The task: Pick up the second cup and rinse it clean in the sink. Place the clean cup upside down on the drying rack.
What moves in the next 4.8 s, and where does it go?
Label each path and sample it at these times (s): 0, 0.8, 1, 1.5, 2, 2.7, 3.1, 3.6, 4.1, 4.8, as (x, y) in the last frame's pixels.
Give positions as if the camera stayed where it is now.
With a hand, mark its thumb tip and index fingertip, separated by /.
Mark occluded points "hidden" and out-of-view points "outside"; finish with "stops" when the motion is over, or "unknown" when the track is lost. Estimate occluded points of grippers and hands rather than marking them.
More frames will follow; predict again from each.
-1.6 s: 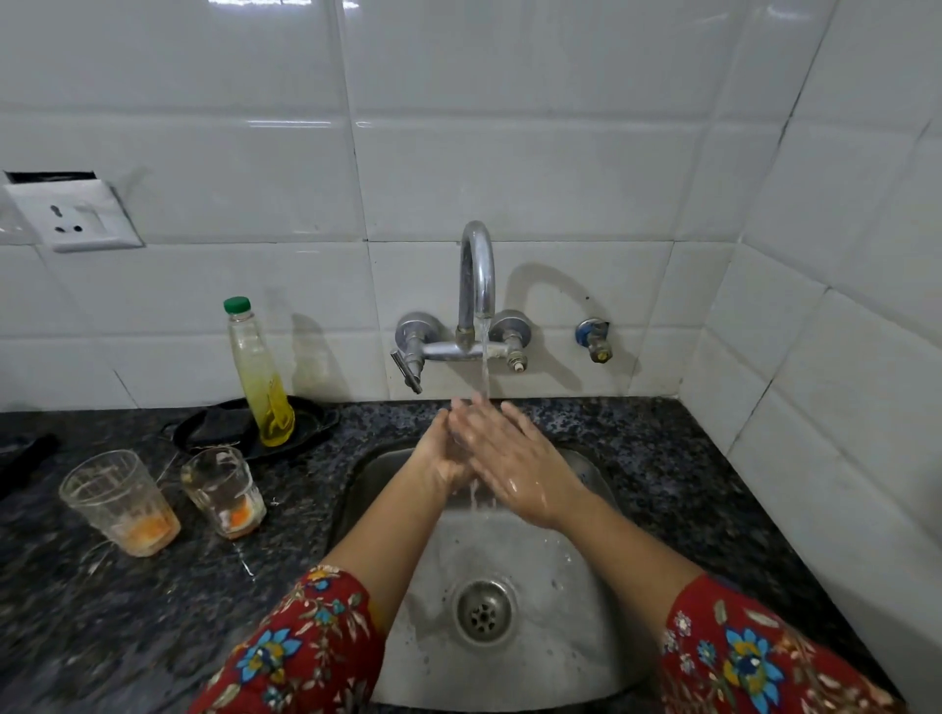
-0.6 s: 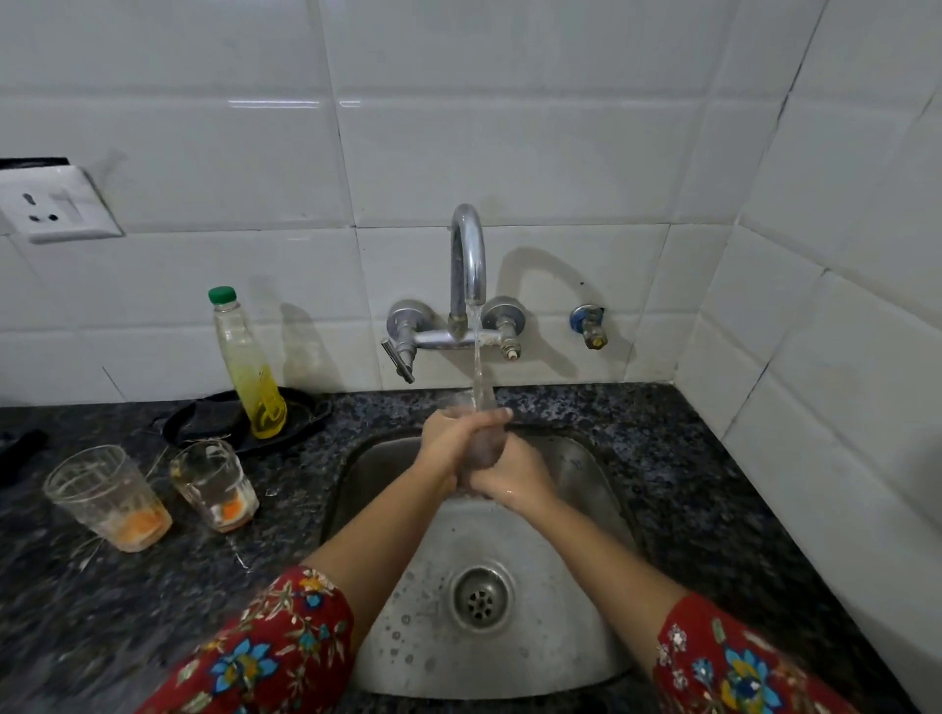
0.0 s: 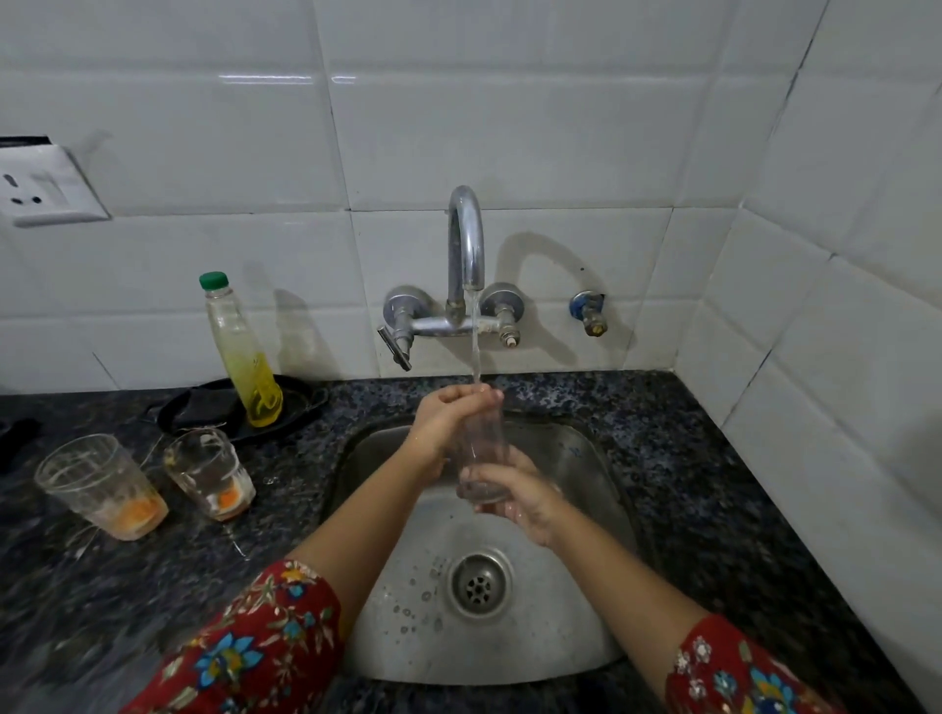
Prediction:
clear drinking glass: (481, 453) (461, 458) (452, 435) (486, 475) (478, 482) (478, 468) (486, 481) (502, 484) (491, 503) outside
left hand: (504, 402)/(496, 397) (426, 465)/(473, 483) (425, 438)/(463, 449) (499, 425)/(502, 425) (502, 432)/(481, 418) (428, 357)/(378, 321) (433, 376)/(406, 342) (444, 505)/(434, 483) (424, 524)/(421, 503) outside
right hand: (460, 479)/(464, 452) (431, 446)/(462, 425) (422, 415)/(456, 400) (468, 514)/(467, 494) (459, 513)/(471, 480) (459, 511)/(469, 464) (479, 524)/(498, 476) (495, 506)/(529, 446) (476, 509)/(520, 460) outside

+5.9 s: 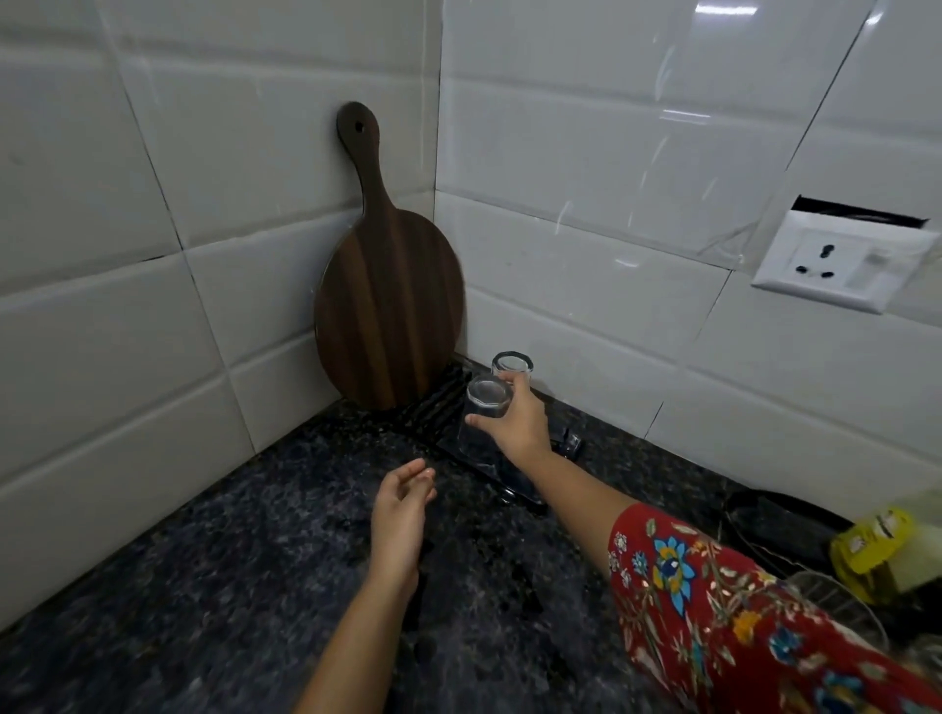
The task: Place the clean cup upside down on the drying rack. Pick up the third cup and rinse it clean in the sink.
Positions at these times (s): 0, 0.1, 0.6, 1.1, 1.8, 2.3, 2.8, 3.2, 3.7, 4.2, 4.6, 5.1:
clear faceted drinking glass: (924, 658) (924, 658) (924, 658) (924, 658) outside outside outside outside outside outside outside outside
left hand: (431, 465)/(427, 458) (433, 463)/(428, 455) (588, 489)/(596, 470) outside outside outside outside outside outside outside outside outside
right hand: (465, 417)/(498, 378) (464, 416)/(496, 377) (662, 485)/(654, 471) outside outside outside outside outside outside outside outside outside

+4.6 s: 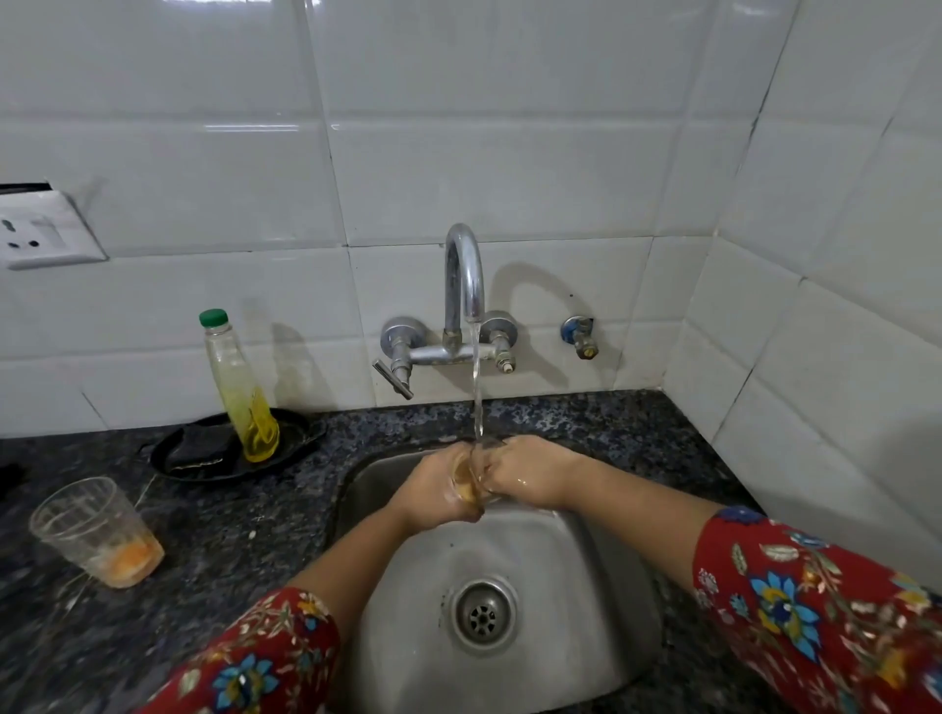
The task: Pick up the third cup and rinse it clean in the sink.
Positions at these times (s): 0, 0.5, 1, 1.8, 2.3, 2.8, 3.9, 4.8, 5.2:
clear faceted drinking glass: (471, 473) (472, 463) (452, 509) (459, 500) (468, 484) (466, 482) (456, 524) (459, 463) (459, 480)
left hand: (487, 503)/(485, 468) (493, 495)/(485, 455) (431, 520)/(433, 478) (461, 553)/(478, 506) (489, 516)/(484, 469) (489, 498)/(479, 468) (441, 561)/(446, 494) (488, 497)/(479, 455) (488, 494)/(483, 456)
right hand: (500, 483)/(489, 485) (492, 492)/(479, 479) (459, 533)/(440, 514) (487, 528)/(477, 508) (499, 486)/(495, 493) (483, 510)/(473, 512) (467, 505)/(452, 522) (464, 423)/(467, 453) (463, 418)/(467, 450)

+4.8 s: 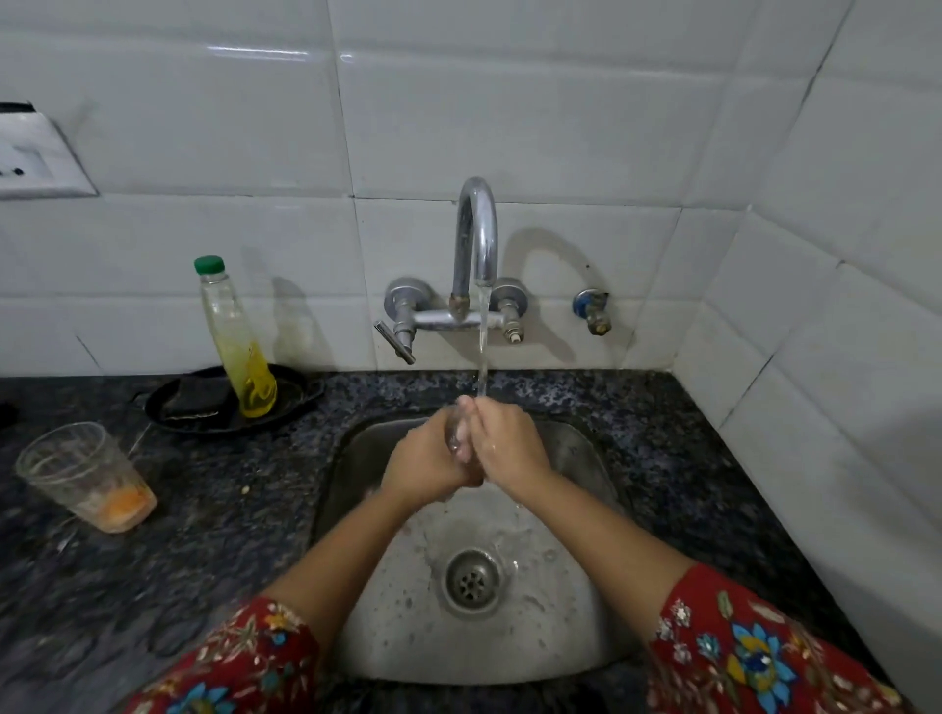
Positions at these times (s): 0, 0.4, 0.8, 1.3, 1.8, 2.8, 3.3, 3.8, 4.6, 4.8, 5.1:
clear faceted drinking glass: (459, 433) (458, 450) (456, 447) (454, 466) (446, 496) (448, 416) (474, 453) (494, 470) (482, 470) (464, 458) (461, 441)
left hand: (487, 469)/(480, 426) (487, 467)/(484, 428) (482, 466)/(484, 436) (485, 472)/(494, 452) (480, 465)/(464, 462) (486, 409)/(467, 416) (484, 404)/(493, 411) (531, 440)/(509, 423) (447, 433)/(472, 464) (427, 465)/(477, 506) (428, 438)/(469, 466)
right hand: (467, 392)/(468, 423) (467, 387)/(468, 421) (468, 381)/(463, 422) (478, 399)/(471, 431) (473, 430)/(456, 442) (455, 465)/(460, 457) (460, 492)/(454, 493) (469, 468)/(470, 448) (475, 495)/(488, 449) (442, 466)/(468, 426) (435, 435)/(475, 400)

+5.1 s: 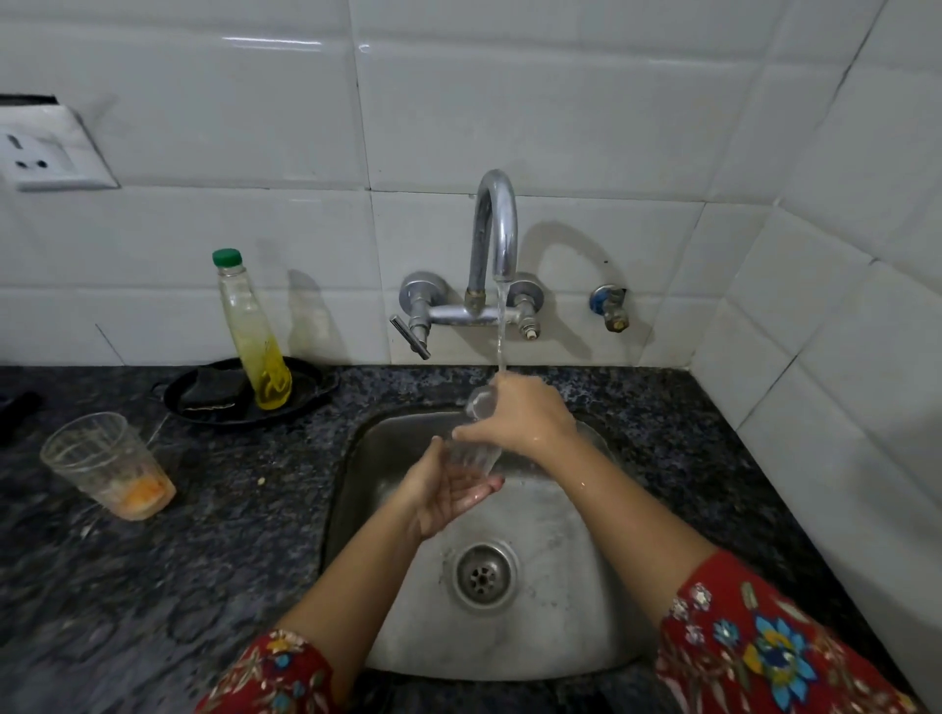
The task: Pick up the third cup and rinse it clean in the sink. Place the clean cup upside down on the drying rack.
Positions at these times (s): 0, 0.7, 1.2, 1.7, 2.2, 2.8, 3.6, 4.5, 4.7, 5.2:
clear faceted drinking glass: (475, 437) (496, 481) (494, 473) (490, 508) (502, 508) (428, 490) outside outside stops
left hand: (442, 434)/(483, 462) (514, 417)/(492, 409) (442, 344)/(394, 314) (453, 369)/(423, 328) (441, 537)/(438, 507) (317, 511)/(333, 496) outside outside outside outside/(3, 481)
right hand: (451, 431)/(490, 396) (462, 499)/(484, 469) (468, 504)/(511, 459) (477, 530)/(501, 493) (491, 546)/(522, 483) (419, 497)/(464, 468) outside outside outside (52, 512)/(155, 394)

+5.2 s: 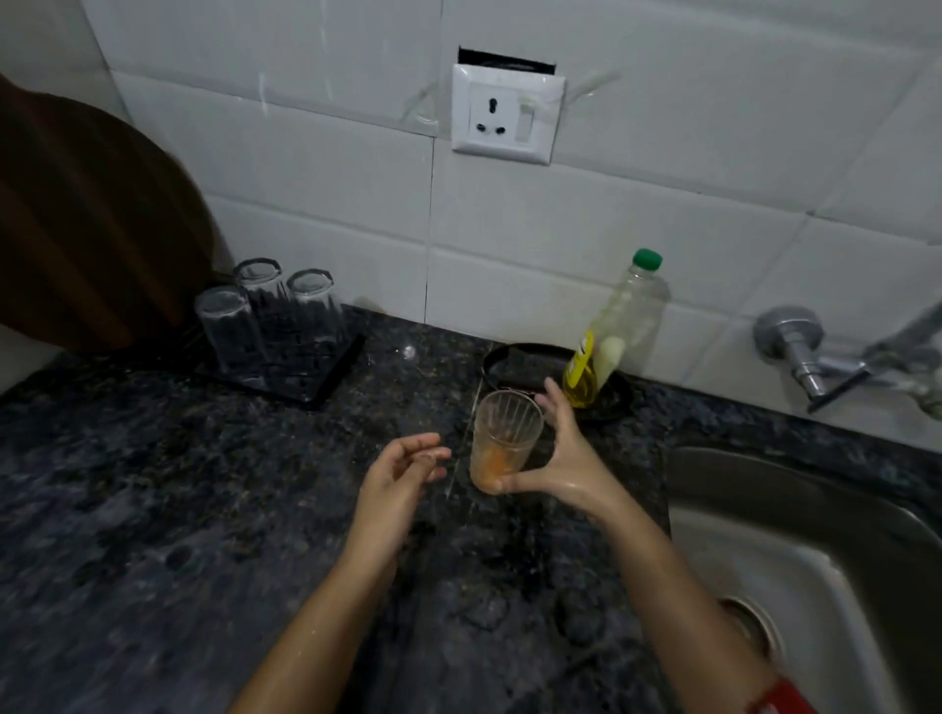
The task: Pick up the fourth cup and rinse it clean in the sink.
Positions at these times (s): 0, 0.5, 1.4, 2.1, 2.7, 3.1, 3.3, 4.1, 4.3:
tall ribbed drinking glass: (503, 442) (559, 472) outside (899, 533) (858, 517) (869, 494) (895, 490) (903, 513) (900, 516)
left hand: (431, 450)/(440, 439) (480, 482)/(485, 465) (896, 384)/(822, 419) (904, 570)/(896, 505) (887, 561)/(889, 515) (925, 538)/(914, 489) (929, 522)/(926, 490) outside outside
right hand: (491, 485)/(543, 381) (532, 521)/(555, 459) outside/(940, 531) (936, 548)/(930, 504) (939, 555)/(896, 544) outside/(918, 522) (930, 537)/outside (929, 554)/(898, 558) outside/(935, 547)

